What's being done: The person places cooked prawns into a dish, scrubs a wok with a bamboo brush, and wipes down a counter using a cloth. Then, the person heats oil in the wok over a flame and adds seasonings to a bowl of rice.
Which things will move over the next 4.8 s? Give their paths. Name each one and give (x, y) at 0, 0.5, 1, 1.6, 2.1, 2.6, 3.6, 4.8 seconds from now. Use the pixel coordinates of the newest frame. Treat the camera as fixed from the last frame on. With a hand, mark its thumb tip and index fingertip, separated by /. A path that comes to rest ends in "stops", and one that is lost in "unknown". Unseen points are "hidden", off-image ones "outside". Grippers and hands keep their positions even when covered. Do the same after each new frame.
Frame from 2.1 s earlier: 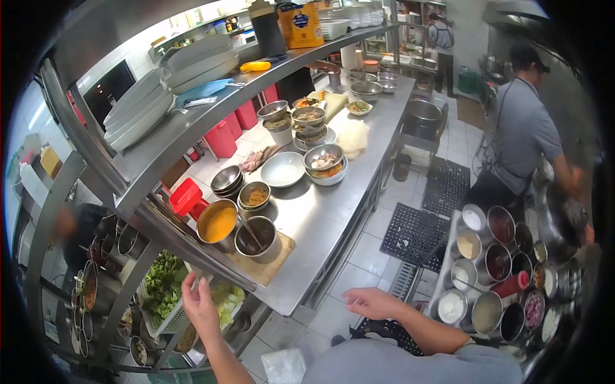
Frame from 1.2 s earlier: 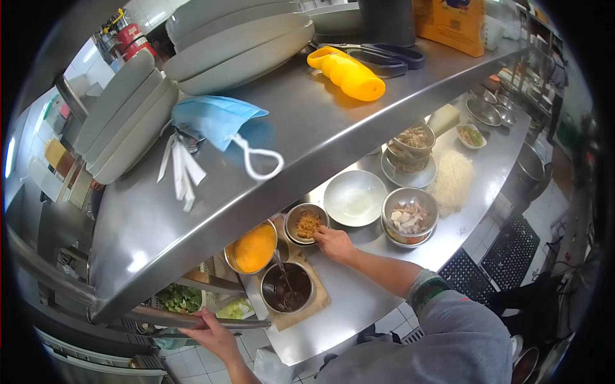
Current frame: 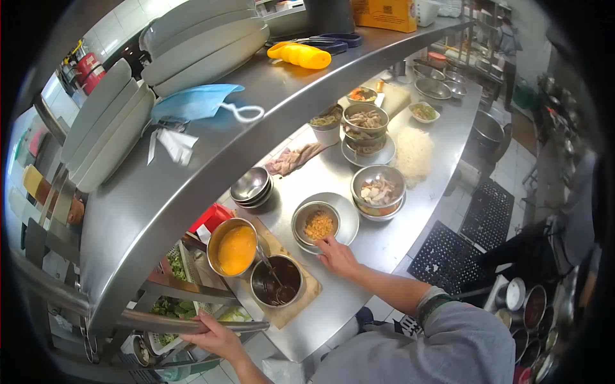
small steel bowl of orange prawns: (316, 224) (342, 276) (346, 273) (346, 273) hidden hidden hidden hidden
round white serving dish: (329, 222) (356, 271) (356, 275) (356, 275) hidden hidden hidden hidden
left hand: (200, 314)/(177, 319) (207, 314)/(186, 311) (207, 312)/(181, 307) outside outside/(365, 383) (370, 380)/(367, 377) outside outside
right hand: (321, 257)/(316, 242) (344, 310)/(342, 295) (355, 368)/(363, 350) outside outside outside unknown

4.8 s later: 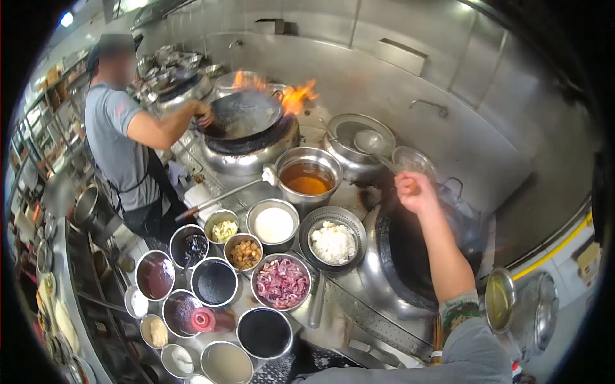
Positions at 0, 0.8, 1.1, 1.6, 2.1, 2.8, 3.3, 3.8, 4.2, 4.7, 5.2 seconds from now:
long steel ladle with wooden handle: (389, 164) (385, 158) (433, 166) (501, 224) (518, 280) (503, 305) stops
bamboo wok brush: (438, 341) (438, 341) (438, 341) (438, 341) (438, 341) (440, 343) (426, 347) (436, 357) (437, 354) (443, 345) (442, 348)
folded beige cloth: (327, 326) (327, 326) (327, 326) (327, 326) (327, 326) (335, 325) (333, 322) (338, 342) (370, 383) (377, 335) (432, 354)
left hand: outside outside outside outside (347, 379)/(338, 371) (347, 329)/(333, 321) (343, 330)/(329, 315) (345, 349)/(335, 339) outside/(369, 374) (383, 342)/(386, 328) (430, 361)/(437, 346)
right hand: (410, 171)/(409, 172) (412, 167)/(411, 168) (463, 176)/(461, 176) (509, 232)/(511, 235) (518, 321)/(523, 305) (434, 371)/(447, 357) (432, 378)/(443, 356) (451, 369)/(445, 361) (450, 371)/(450, 363) (433, 371)/(451, 356) unknown

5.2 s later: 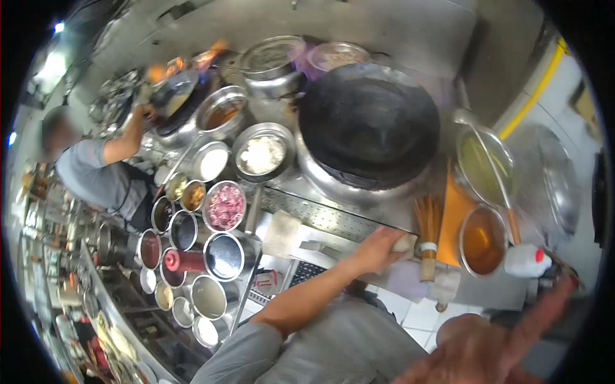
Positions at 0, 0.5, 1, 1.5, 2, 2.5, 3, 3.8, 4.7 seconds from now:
folded beige cloth: (404, 245) (284, 254) (278, 231) (283, 239) (283, 239) (283, 239) (283, 239) (283, 239) hidden
left hand: (398, 253)/(402, 232) (290, 255)/(277, 247) (286, 237)/(273, 230) (295, 294)/(272, 279) (274, 346)/(265, 345) (287, 367)/(291, 369) (285, 364)/(288, 365) (290, 367)/(292, 368) (295, 371)/(298, 373)

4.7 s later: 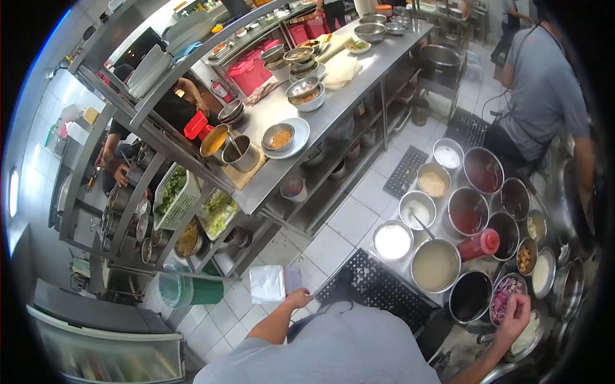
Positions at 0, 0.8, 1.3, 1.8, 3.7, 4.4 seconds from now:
small steel bowl of orange prawns: (279, 137) (279, 137) (287, 131) (273, 166) (193, 235) (196, 229)
round white serving dish: (287, 138) (287, 138) (292, 141) (274, 181) (204, 236) (206, 234)
blue-grey wiping cloth: hidden hidden hidden hidden outside (244, 87)
left hand: (313, 296)/(307, 292) (277, 145)/(279, 146) (288, 154)/(293, 155) (257, 200)/(263, 196) (212, 251)/(212, 255) (208, 249)/(210, 254)
right hand: (512, 299)/(511, 300) (364, 323)/(374, 321) (356, 322)/(362, 323) (323, 233)/(333, 226) outside (250, 80)/(250, 72)

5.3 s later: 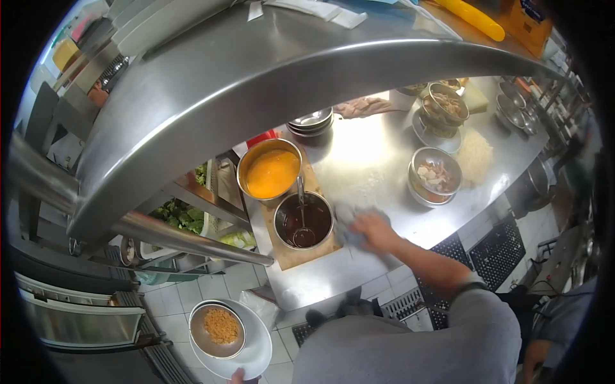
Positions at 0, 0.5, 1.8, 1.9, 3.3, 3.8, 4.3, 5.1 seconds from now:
small steel bowl of orange prawns: (217, 329) (221, 328) (356, 288) (363, 285) (373, 263) (373, 263) hidden hidden
round white serving dish: (232, 340) (231, 339) (354, 304) (360, 301) (367, 276) (367, 276) hidden hidden
blue-grey wiping cloth: (357, 227) (406, 231) (470, 205) (473, 204) hidden hidden hidden hidden
left hand: (240, 370)/(239, 364) (228, 363)/(229, 355) unknown
right hand: (363, 241)/(351, 227) (397, 243)/(395, 222) unknown

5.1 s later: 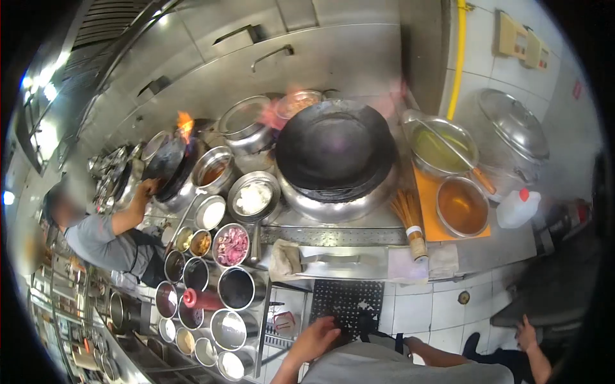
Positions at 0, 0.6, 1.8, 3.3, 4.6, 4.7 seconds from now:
long steel ladle with wooden handle: (449, 146) (449, 146) (449, 146) (449, 146) (235, 171) (232, 172)
bamboo wok brush: (410, 225) (407, 220) (342, 124) (404, 220) hidden hidden
folded beige cloth: (285, 258) (285, 258) (337, 204) (322, 214) (265, 253) (265, 253)
large black wok: (335, 148) (335, 148) (327, 149) (332, 144) (302, 148) (302, 148)
left hand: (337, 331)/(331, 318) (310, 264)/(306, 250) (341, 194)/(339, 194) (333, 213)/(329, 211) (276, 283)/(274, 272) (261, 284)/(261, 275)
right hand: (400, 354)/(399, 347) (409, 245)/(419, 231) (346, 138)/(353, 133) (451, 187)/(456, 174) (235, 189)/(235, 181) (229, 187)/(230, 181)

